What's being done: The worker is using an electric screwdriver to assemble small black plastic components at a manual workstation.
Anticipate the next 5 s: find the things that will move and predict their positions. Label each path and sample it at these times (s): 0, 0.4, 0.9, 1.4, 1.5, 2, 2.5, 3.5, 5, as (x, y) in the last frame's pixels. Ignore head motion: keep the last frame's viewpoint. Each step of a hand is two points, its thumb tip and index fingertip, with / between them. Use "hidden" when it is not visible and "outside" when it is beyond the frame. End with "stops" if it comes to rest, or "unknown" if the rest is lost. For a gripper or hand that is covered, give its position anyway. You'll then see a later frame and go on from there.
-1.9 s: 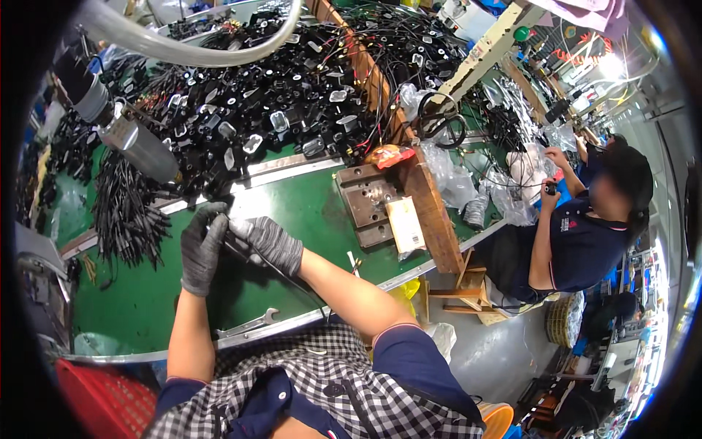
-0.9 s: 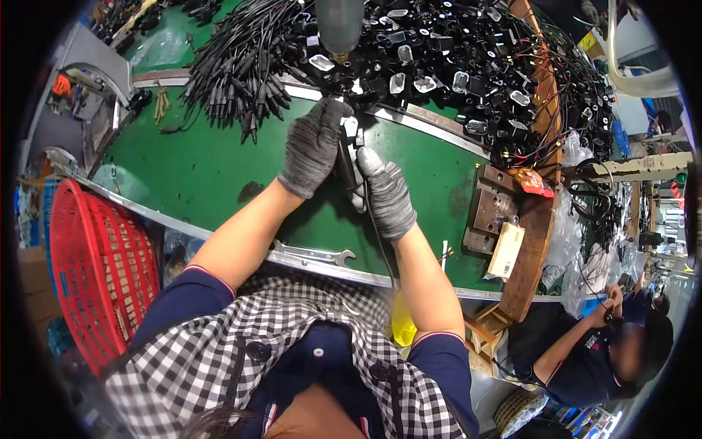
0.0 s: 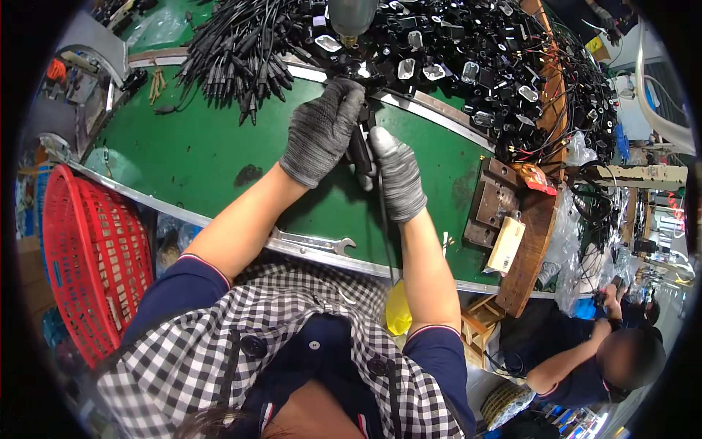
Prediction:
right hand: (376, 132)/(359, 154) (384, 132)/(364, 156) (386, 132)/(368, 152) (379, 138)/(368, 153) (370, 141)/(371, 150) (374, 136)/(371, 147) (370, 140)/(365, 149) (361, 138)/(365, 146) (375, 137)/(358, 151)

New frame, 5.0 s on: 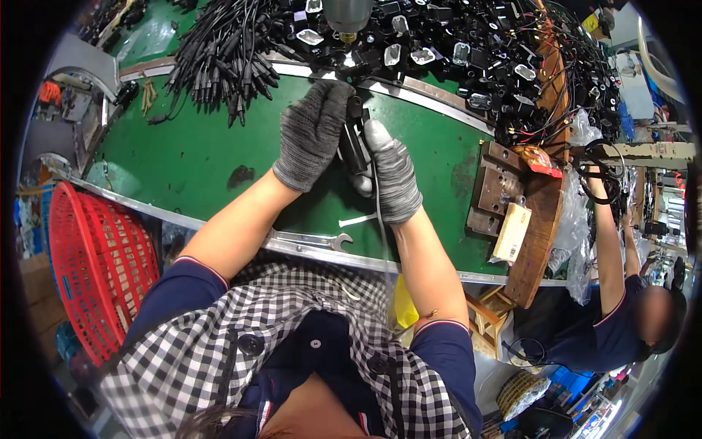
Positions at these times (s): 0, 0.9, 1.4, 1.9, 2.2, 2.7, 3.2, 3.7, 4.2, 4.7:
black plastic lamp with cable: (354, 136) (356, 136) (354, 140) (339, 133) (344, 131) (345, 134) (352, 134) (339, 130) (345, 131) (542, 59)
left hand: (345, 95)/(347, 85) (341, 102)/(349, 88) (343, 107)/(354, 92) (327, 93)/(337, 87) (331, 93)/(341, 93) (332, 93)/(339, 92) (336, 96)/(343, 95) (330, 92)/(336, 82) (326, 91)/(336, 84) (354, 125)/(361, 123)
right hand: (366, 128)/(350, 144) (370, 125)/(351, 151) (368, 126)/(352, 148) (355, 127)/(337, 146) (347, 133)/(344, 126) (362, 129)/(350, 146) (367, 125)/(351, 153) (359, 125)/(343, 150) (369, 124)/(347, 153) (548, 64)/(542, 58)

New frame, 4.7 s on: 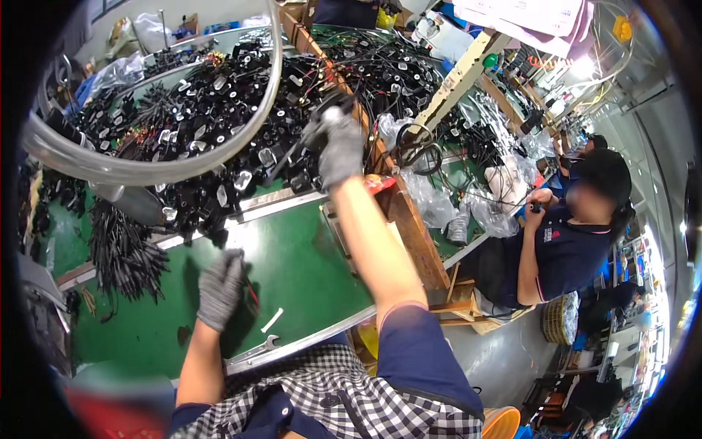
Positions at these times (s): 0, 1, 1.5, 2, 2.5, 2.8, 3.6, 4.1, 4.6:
black cable with connector: hidden hidden (161, 246) (271, 280) (229, 273) hidden hidden hidden hidden
black lamp with clear lens: hidden (256, 181) (240, 226) stops
left hand: (232, 257)/(238, 252) (184, 235)/(177, 229) (156, 238)/(152, 242) (275, 305)/(269, 309) (218, 259)/(227, 260) (232, 280)/(230, 272) (178, 243)/(174, 227) (157, 243)/(168, 232) (158, 250)/(163, 242)
right hand: (336, 112)/(329, 111) (242, 211)/(245, 190) (243, 247)/(242, 239) (286, 220)/(268, 241) (230, 274)/(223, 262) (227, 272)/(217, 261) (214, 261)/(219, 254) (210, 263)/(214, 256) (213, 274)/(225, 273)

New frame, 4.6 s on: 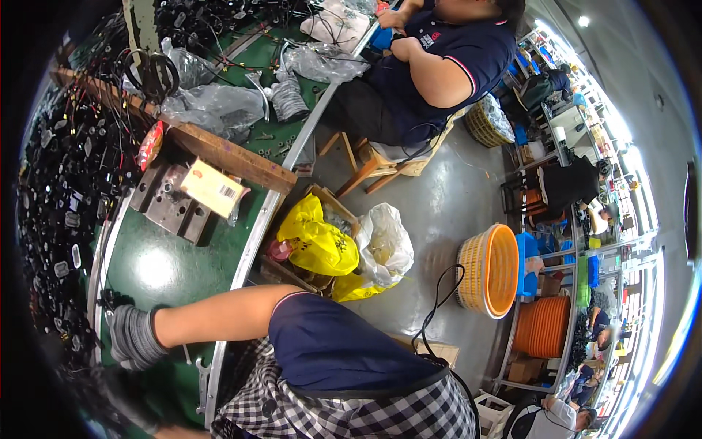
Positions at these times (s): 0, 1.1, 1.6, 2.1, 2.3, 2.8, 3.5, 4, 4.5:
black plastic lamp with bracket: hidden hidden hidden hidden (130, 374) (139, 370) (143, 363) (135, 365) (135, 364)
black cable with connector: hidden hidden (130, 285) (137, 274) (145, 266) (183, 291) (218, 342) (186, 347) (184, 346)
left hand: (112, 375)/(110, 364) (110, 376)/(117, 358) (100, 370)/(99, 348) (110, 367)/(99, 356) (122, 370)/(108, 360) (119, 366)/(117, 360) (117, 366)/(115, 361) (111, 359)/(112, 352) (110, 357)/(113, 346)
right hand: (130, 362)/(135, 350) (139, 381)/(139, 368) (123, 368)/(129, 358) (137, 369)/(137, 360) (135, 370)/(142, 358) (135, 370)/(148, 357) (144, 363)/(146, 362) (128, 356)/(145, 356) (122, 351)/(142, 355)

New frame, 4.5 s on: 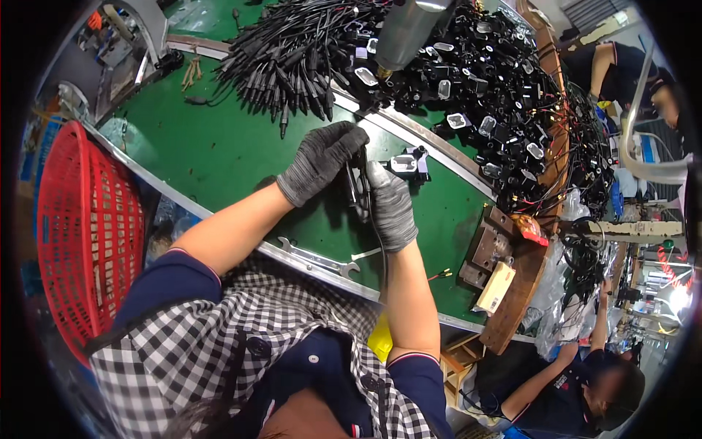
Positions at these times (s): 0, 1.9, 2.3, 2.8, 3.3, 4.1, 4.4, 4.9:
black cable with connector: (383, 258) hidden (376, 275) (368, 277) (367, 278) (362, 269) (383, 273) (389, 274)
left hand: (361, 137)/(366, 140) (366, 157)/(367, 151) (362, 150)/(365, 143) (356, 144)/(362, 142) (358, 144)/(364, 142) (354, 133)/(353, 134) stops
right hand: (373, 164)/(357, 183) (371, 164)/(359, 167) (367, 165)/(359, 175) (367, 160)/(350, 178) (373, 157)/(354, 183) (368, 155)/(354, 181) (371, 167)/(360, 169) (375, 161)/(353, 178)

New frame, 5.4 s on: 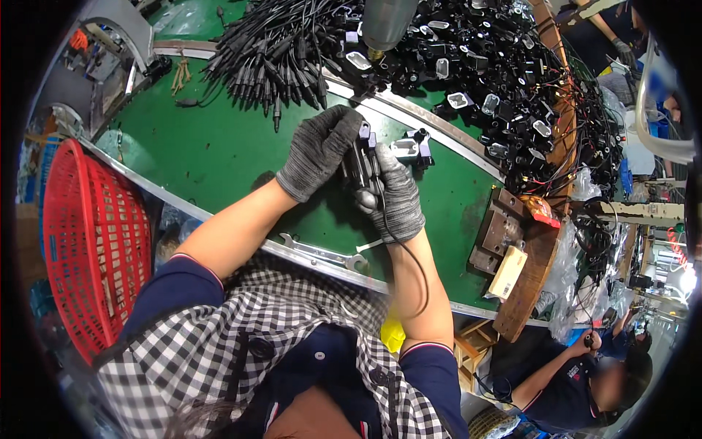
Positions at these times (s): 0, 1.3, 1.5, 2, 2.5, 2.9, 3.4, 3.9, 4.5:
black plastic lamp with bracket: (363, 157) (361, 156) (360, 158) (360, 162) (358, 155) (359, 154) (346, 147) (349, 154) (351, 164)
black cable with connector: (417, 269) (370, 271) (353, 273) (426, 295) (404, 279) (352, 247) (340, 246) (357, 251) (350, 251)
left hand: (359, 121)/(358, 121) (357, 120)/(359, 116) (358, 121)/(355, 117) (358, 122)/(358, 118) (356, 123)/(353, 114) (359, 126)/(362, 123) (341, 121)/(347, 116) (347, 121)/(352, 122) (354, 128)/(356, 127)
right hand: (384, 148)/(362, 167) (378, 152)/(363, 162) (365, 156)/(367, 158) (364, 154)/(359, 160) (355, 158)/(360, 167) (362, 153)/(362, 162) (349, 150)/(351, 153) (366, 154)/(365, 158) (362, 158)/(358, 175)

